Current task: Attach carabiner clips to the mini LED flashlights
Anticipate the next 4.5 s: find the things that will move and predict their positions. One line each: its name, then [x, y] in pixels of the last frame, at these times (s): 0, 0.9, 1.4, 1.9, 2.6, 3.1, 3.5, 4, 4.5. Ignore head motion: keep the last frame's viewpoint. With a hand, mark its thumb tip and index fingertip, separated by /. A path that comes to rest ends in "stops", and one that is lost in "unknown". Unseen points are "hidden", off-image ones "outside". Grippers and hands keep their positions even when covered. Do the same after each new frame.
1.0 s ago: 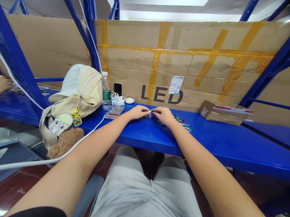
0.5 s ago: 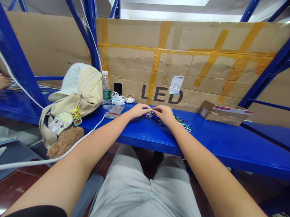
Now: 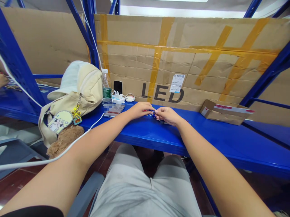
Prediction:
silver mini flashlight: [152, 111] [153, 107] [139, 113] [139, 113] hidden hidden hidden hidden hidden
left hand: [153, 113]/[156, 112] [154, 109]/[156, 108] [141, 106]/[144, 105] [139, 107]/[139, 106] [145, 113]/[145, 112] [146, 111]/[147, 111] [147, 110]/[149, 107] [146, 108]/[148, 106] [145, 106]/[147, 104]
right hand: [154, 111]/[156, 114] [156, 107]/[158, 115] [161, 111]/[163, 115] [154, 115]/[155, 116] [151, 106]/[151, 107] [151, 108]/[150, 107] [152, 108]/[151, 102] [151, 109]/[149, 106] [147, 114]/[147, 115]

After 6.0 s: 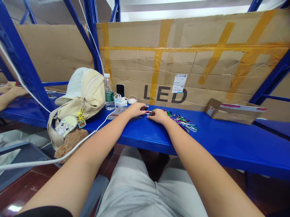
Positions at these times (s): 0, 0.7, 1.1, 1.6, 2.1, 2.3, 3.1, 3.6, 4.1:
right hand: [148, 117]/[150, 117] [149, 109]/[148, 106] [140, 118]/[141, 117] [149, 108]/[148, 107] [148, 109]/[146, 108] [149, 110]/[146, 107] [180, 123]/[182, 125] [174, 119]/[169, 119] [169, 119]/[170, 119]

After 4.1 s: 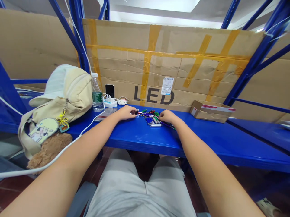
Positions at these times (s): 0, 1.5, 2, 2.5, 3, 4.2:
black mini flashlight: [134, 112] [154, 109] [154, 109] [153, 110] [155, 113] [155, 110]
left hand: [136, 116]/[135, 116] [155, 110]/[157, 110] [156, 111]/[157, 113] [155, 111]/[156, 113] [154, 114]/[155, 116] [154, 109]/[154, 112]
right hand: [158, 120]/[159, 119] [160, 104]/[160, 106] [158, 108]/[158, 108] [159, 109]/[158, 110] [157, 111]/[159, 115] [157, 105]/[163, 114]

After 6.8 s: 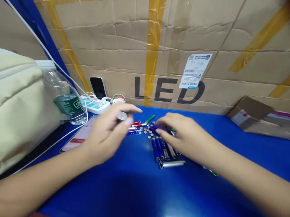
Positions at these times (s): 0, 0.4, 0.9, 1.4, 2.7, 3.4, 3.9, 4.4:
right hand: [161, 130]/[157, 130] [153, 134]/[154, 135] [150, 124]/[147, 125] [141, 134]/[136, 134] [142, 133]/[141, 132] [139, 135]/[135, 132] [146, 131]/[146, 129] [148, 131]/[146, 132]

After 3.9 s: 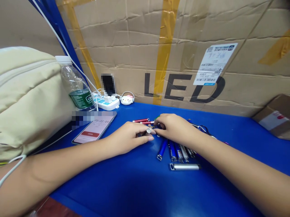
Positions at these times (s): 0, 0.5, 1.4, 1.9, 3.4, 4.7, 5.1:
black mini flashlight: [146, 132] [147, 133] [146, 129] [147, 130] [146, 123] [146, 120] [148, 121]
left hand: [153, 139]/[155, 136] [153, 139]/[156, 138] [152, 136]/[152, 135] [154, 137]/[153, 135] [152, 127]/[151, 134] [147, 121]/[149, 121] [145, 122]/[150, 115]
right hand: [155, 128]/[155, 127] [158, 129]/[155, 130] [159, 116]/[156, 117] [169, 115]/[168, 116] [151, 117]/[148, 119] [154, 120]/[160, 125] [152, 118]/[161, 124]

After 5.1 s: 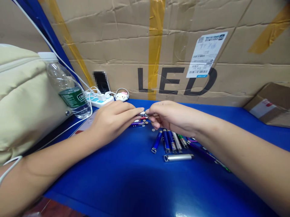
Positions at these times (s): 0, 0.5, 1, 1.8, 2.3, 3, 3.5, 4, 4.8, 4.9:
black mini flashlight: [138, 115] [134, 114] [133, 115] [133, 118] [135, 127] [137, 135] [138, 130] stops
green mini flashlight: [153, 112] [153, 112] [153, 112] [153, 112] [153, 112] [153, 114] [140, 106] [142, 114] [139, 114] [139, 114]
silver flashlight end cap: [143, 114] [142, 113] [140, 115] [141, 116] [143, 126] [144, 135] [146, 131] stops
left hand: [137, 116]/[142, 110] [140, 115]/[142, 113] [138, 117]/[143, 113] [139, 119]/[143, 116] [143, 128]/[144, 125] [144, 129]/[145, 128] [140, 111]/[141, 102] [143, 118]/[142, 114] stops
right hand: [144, 112]/[152, 117] [150, 109]/[150, 109] [143, 115]/[147, 122] [141, 111]/[149, 126] [158, 107]/[153, 108] [160, 112]/[159, 114] [142, 112]/[137, 98] [154, 122]/[153, 121] [144, 114]/[141, 112] [145, 115]/[141, 110]

